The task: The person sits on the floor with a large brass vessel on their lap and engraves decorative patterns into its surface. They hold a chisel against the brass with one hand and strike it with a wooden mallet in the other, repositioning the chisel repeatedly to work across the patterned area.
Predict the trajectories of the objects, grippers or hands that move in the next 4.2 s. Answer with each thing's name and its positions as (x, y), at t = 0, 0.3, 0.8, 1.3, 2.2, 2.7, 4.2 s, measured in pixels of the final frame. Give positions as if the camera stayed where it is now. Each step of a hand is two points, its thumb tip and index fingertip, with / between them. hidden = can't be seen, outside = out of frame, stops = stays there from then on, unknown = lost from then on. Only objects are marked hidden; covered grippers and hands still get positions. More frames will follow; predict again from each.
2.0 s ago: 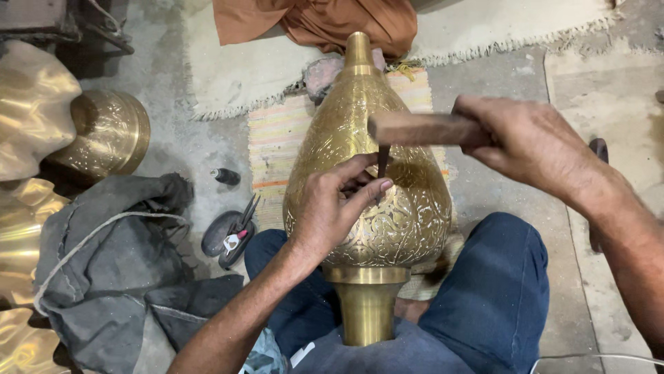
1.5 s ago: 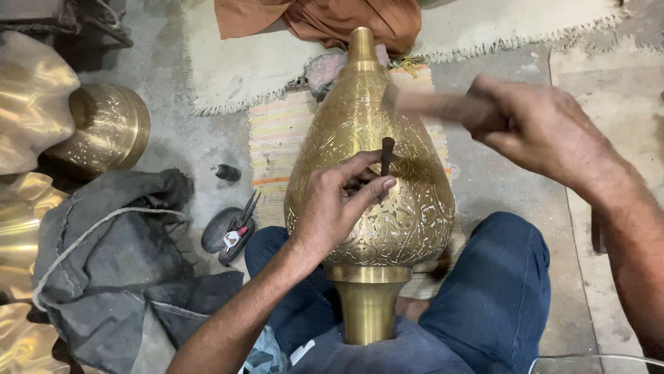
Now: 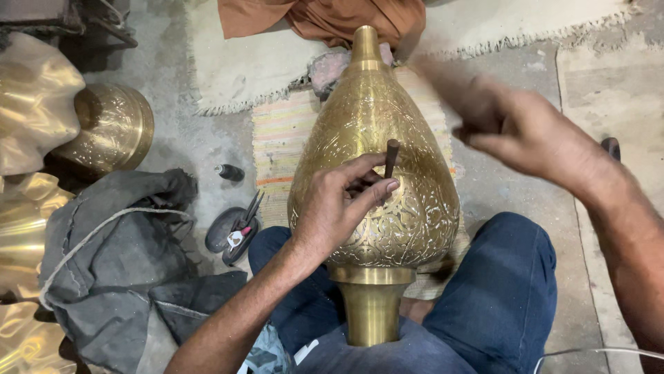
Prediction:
wooden mallet: (462, 93) (445, 135) (451, 135) (442, 128) (441, 137) (440, 137) (452, 106)
right hand: (468, 144)/(476, 127) (467, 158)/(471, 137) (478, 159)/(479, 142) (462, 158)/(462, 139) (466, 164)/(472, 141) (481, 158)/(480, 143) (457, 147)/(451, 121)

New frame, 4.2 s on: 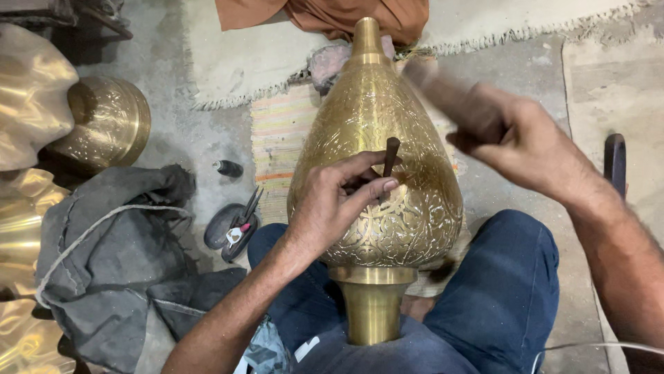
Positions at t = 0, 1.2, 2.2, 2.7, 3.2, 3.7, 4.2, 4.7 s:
wooden mallet: (456, 102) (459, 106) (490, 65) (479, 79) (469, 101) (475, 94) (494, 75) (487, 85)
right hand: (461, 144)/(454, 117) (472, 140)/(472, 118) (484, 123)/(510, 106) (471, 137)/(495, 129) (484, 133)/(481, 99) (469, 137)/(463, 99) (472, 127)/(488, 104) (473, 137)/(497, 127)

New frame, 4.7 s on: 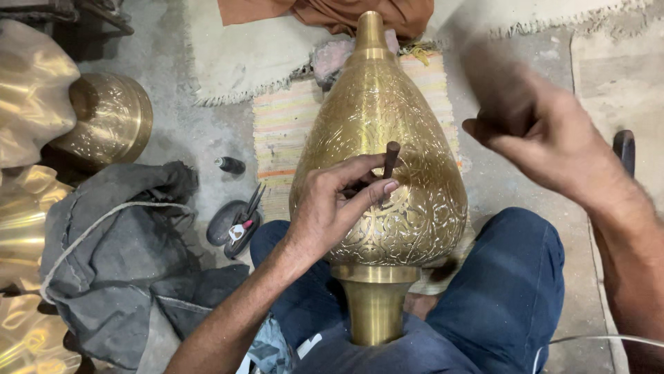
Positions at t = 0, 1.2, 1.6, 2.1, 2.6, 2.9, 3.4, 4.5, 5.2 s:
wooden mallet: (494, 81) (498, 106) (462, 143) (579, 61) (460, 145) (460, 143) (455, 146) (456, 163) (554, 107)
left hand: (390, 188)/(387, 161) (393, 189)/(390, 163) (395, 187)/(392, 163) (393, 188)/(395, 164) (395, 186)/(394, 163) (395, 186)/(396, 163) (393, 188)/(396, 164) (388, 192)/(389, 167) (397, 191)/(403, 164)
right hand: (479, 134)/(504, 124) (485, 146)/(482, 129) (488, 168)/(490, 142) (505, 107)/(517, 107) (491, 173)/(494, 144) (494, 171)/(501, 148) (494, 169)/(496, 147) (474, 181)/(470, 149) (491, 146)/(499, 145)

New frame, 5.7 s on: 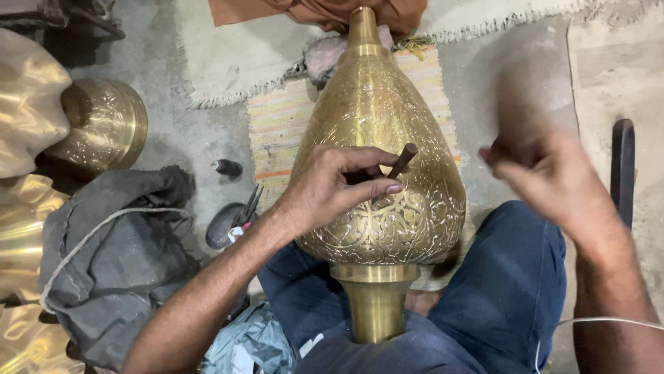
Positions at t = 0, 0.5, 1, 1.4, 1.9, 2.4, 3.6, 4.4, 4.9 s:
wooden mallet: (521, 112) (537, 102) (557, 89) (544, 90) (532, 84) (521, 100) (594, 98) (584, 114) (481, 149)
right hand: (494, 167)/(493, 155) (490, 146)/(505, 139) (497, 137)/(512, 133) (486, 143)/(488, 141) (487, 133)/(499, 126) (491, 136)/(515, 122) (518, 105)/(523, 112) (502, 132)/(521, 131) (501, 157)/(507, 138)

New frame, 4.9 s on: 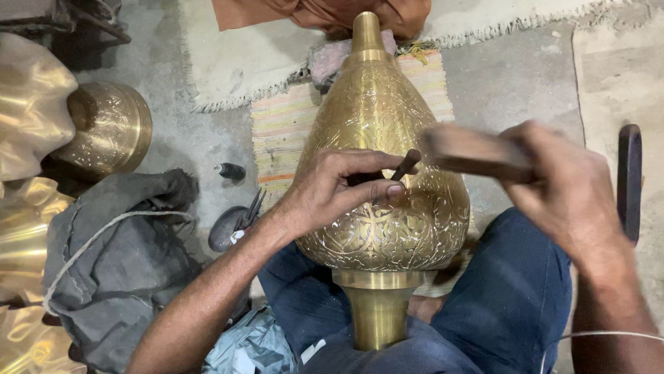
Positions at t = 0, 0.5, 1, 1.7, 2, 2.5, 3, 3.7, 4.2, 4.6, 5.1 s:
wooden mallet: (486, 155) (467, 159) (470, 165) (494, 151) (469, 161) (455, 168) (476, 95) (455, 136) (452, 135) (494, 79) (491, 94)
right hand: (506, 163)/(512, 144) (498, 190)/(504, 168) (501, 194)/(507, 170) (499, 183)/(499, 159) (502, 191)/(507, 170) (479, 185)/(476, 152) (503, 121)/(508, 95) (485, 162)/(488, 141) (486, 160)/(487, 146) (474, 139)/(482, 109) (484, 149)/(493, 139)

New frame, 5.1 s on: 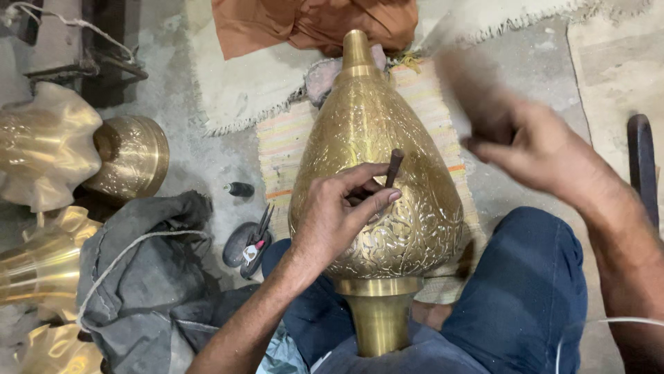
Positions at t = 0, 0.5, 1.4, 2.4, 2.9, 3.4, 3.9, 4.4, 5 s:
wooden mallet: (477, 99) (451, 126) (467, 83) (469, 79) (447, 135) (481, 63) (447, 119) (440, 136) (456, 99)
right hand: (476, 153)/(484, 142) (467, 167)/(470, 151) (455, 142)/(456, 88) (478, 129)/(494, 104) (476, 152)/(473, 133) (462, 123)/(476, 108) (465, 146)/(464, 117) (470, 155)/(476, 130) (476, 132)/(478, 113)

